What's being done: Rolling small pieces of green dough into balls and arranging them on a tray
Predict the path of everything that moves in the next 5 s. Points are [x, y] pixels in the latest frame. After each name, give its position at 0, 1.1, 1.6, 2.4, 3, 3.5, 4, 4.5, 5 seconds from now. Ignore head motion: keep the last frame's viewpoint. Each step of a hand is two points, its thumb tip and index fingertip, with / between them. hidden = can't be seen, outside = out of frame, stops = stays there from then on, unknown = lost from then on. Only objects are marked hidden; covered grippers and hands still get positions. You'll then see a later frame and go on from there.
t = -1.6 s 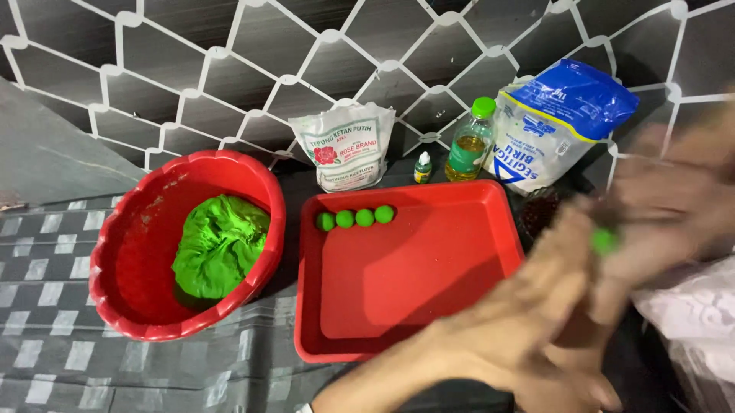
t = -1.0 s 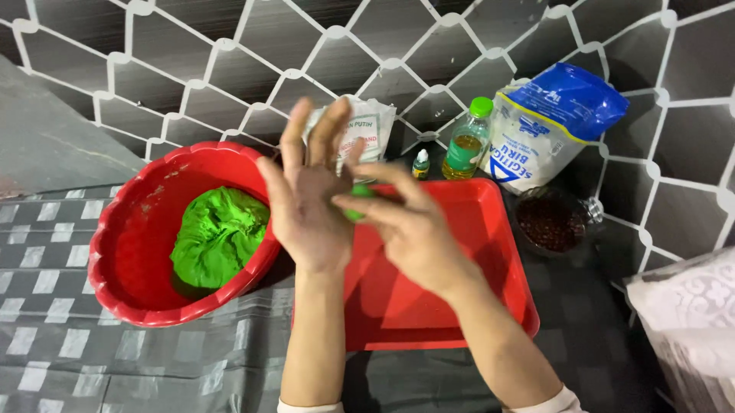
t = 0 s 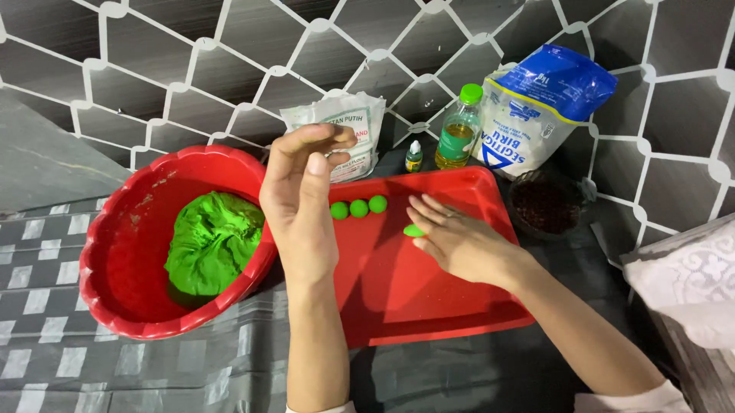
small green dough ball: [413, 231] [431, 272] [418, 274] [415, 178] [346, 157] [367, 161] [364, 176] [400, 154] [447, 134]
left hand: [320, 159]/[326, 134] [328, 151]/[331, 129] [328, 155]/[331, 133] [441, 208]/[437, 136] [330, 137]/[364, 154] [349, 133]/[385, 169] [331, 135]/[365, 174] [322, 165]/[366, 95] [301, 143]/[353, 90]
right hand: [418, 242]/[411, 214] [437, 273]/[436, 275] [427, 279]/[419, 284] [428, 181]/[408, 170] [418, 169]/[398, 138] [409, 172]/[393, 139] [410, 169]/[400, 139] [400, 163]/[391, 127] [449, 143]/[446, 100]

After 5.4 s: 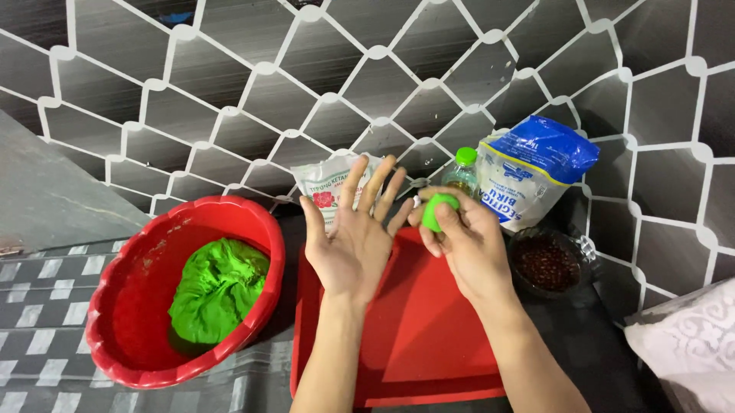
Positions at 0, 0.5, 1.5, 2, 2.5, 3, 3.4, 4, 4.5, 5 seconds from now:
small green dough ball: [439, 211] [403, 221] [365, 216] [392, 232] [445, 212] [427, 217] [348, 210] [371, 198] [420, 205] [438, 211]
left hand: [296, 201]/[365, 156] [331, 200]/[373, 159] [361, 197]/[380, 197] [400, 220]/[367, 164] [320, 199]/[386, 162] [446, 228]/[432, 177] [343, 208]/[357, 194] [355, 198]/[382, 186] [417, 268]/[382, 170] [324, 196]/[390, 166]
right hand: [436, 203]/[420, 191] [415, 218]/[427, 171] [448, 212]/[436, 204] [440, 197]/[429, 177] [441, 209]/[425, 190] [425, 205]/[426, 173] [487, 177]/[434, 155] [448, 196]/[424, 192] [425, 209]/[422, 188] [431, 208]/[425, 192]

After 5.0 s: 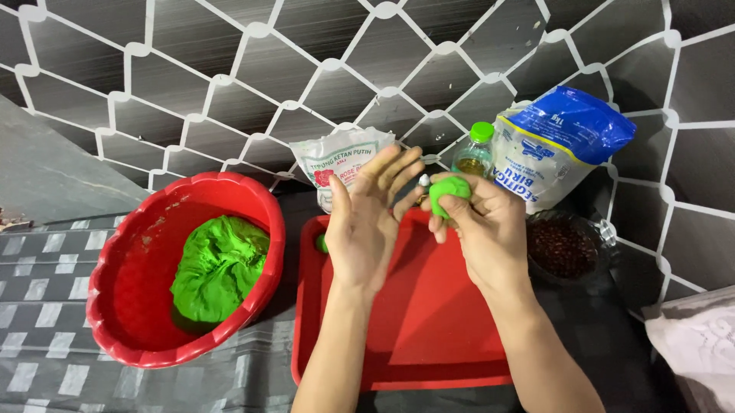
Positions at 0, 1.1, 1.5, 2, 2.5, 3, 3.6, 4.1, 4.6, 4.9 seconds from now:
small green dough ball: [449, 195] [365, 220] [457, 271] [454, 266] [451, 261] [449, 256] hidden hidden [393, 203] [381, 193]
left hand: [322, 179]/[397, 145] [338, 181]/[372, 208] [424, 288]/[459, 158] [421, 298]/[424, 161] [407, 240]/[398, 142] [451, 280]/[436, 164] [445, 248]/[438, 141] [450, 200]/[448, 121] [362, 162]/[407, 175] [370, 164]/[401, 173]
right hand: [442, 193]/[436, 173] [437, 197]/[430, 190] [501, 215]/[502, 147] [438, 258]/[458, 244] [428, 262]/[439, 193] [478, 202]/[483, 138] [472, 259]/[468, 171] [432, 252]/[425, 184] [440, 181]/[448, 142] [409, 205]/[407, 168]

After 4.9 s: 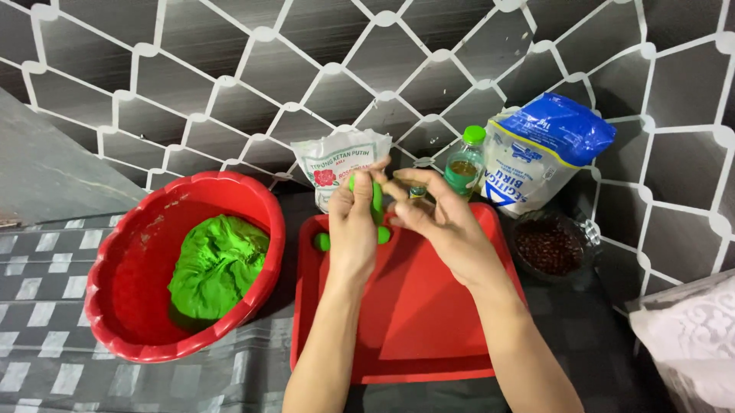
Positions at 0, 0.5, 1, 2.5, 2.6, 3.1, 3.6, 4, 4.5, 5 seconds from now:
small green dough ball: [369, 195] [387, 188] [394, 196] [385, 181] [383, 190] [410, 183] [442, 176] [413, 187] [395, 193] [430, 177]
left hand: [359, 168]/[388, 176] [370, 175]/[407, 177] [385, 174]/[409, 172] [382, 173]/[400, 154] [385, 175]/[406, 168] [401, 189]/[416, 148] [298, 184]/[386, 133] [368, 234]/[379, 139] [306, 205]/[361, 143] [354, 187]/[374, 140]
right hand: [395, 205]/[393, 172] [396, 203]/[406, 160] [407, 198]/[409, 159] [428, 197]/[427, 168] [423, 197]/[424, 170] [408, 194]/[408, 181] [442, 180]/[440, 156] [416, 205]/[407, 181] [407, 203]/[395, 174] [427, 191]/[425, 156]

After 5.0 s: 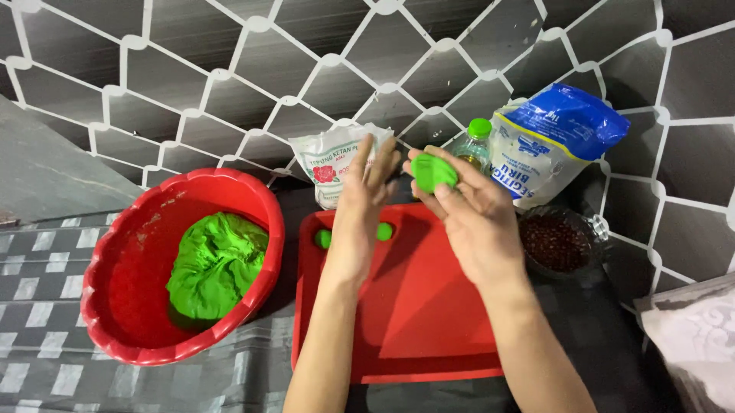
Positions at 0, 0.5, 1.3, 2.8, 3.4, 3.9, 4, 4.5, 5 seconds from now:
small green dough ball: [433, 173] [424, 200] [383, 184] [417, 185] [396, 187] [424, 190] [422, 195] [422, 197] [425, 173]
left hand: [351, 186]/[373, 134] [428, 199]/[433, 183] [364, 165]/[387, 154] [393, 177]/[405, 161] [400, 189]/[404, 179] [434, 194]/[429, 149] [435, 196]/[439, 167] [415, 187]/[417, 172] [441, 192]/[418, 152]
right hand: [429, 189]/[428, 151] [425, 210]/[436, 136] [440, 190]/[431, 159] [444, 195]/[447, 140] [449, 202]/[437, 154] [439, 190]/[442, 145] [437, 195]/[435, 148] [424, 207]/[431, 154] [526, 179]/[481, 126]

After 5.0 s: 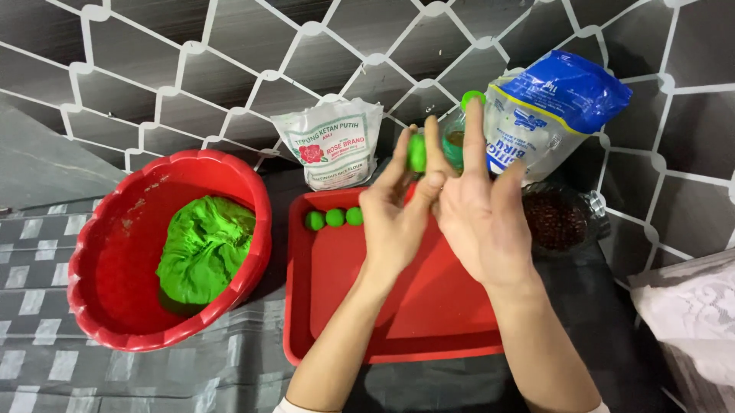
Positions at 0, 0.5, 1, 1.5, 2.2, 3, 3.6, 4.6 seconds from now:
small green dough ball: [418, 153] [390, 155] [379, 180] [465, 199] [420, 113] [383, 152] [383, 145] [400, 205]
left hand: [432, 173]/[408, 131] [390, 157]/[392, 136] [368, 150]/[399, 169] [462, 195]/[462, 153] [434, 215]/[451, 133] [327, 152]/[313, 148] [338, 151]/[331, 143] [421, 192]/[429, 137]
right hand: [520, 157]/[473, 100] [448, 169]/[442, 132] [430, 174]/[423, 141] [522, 160]/[505, 104] [483, 147]/[469, 103] [392, 146]/[389, 139] [385, 146]/[391, 145] [477, 158]/[450, 110]

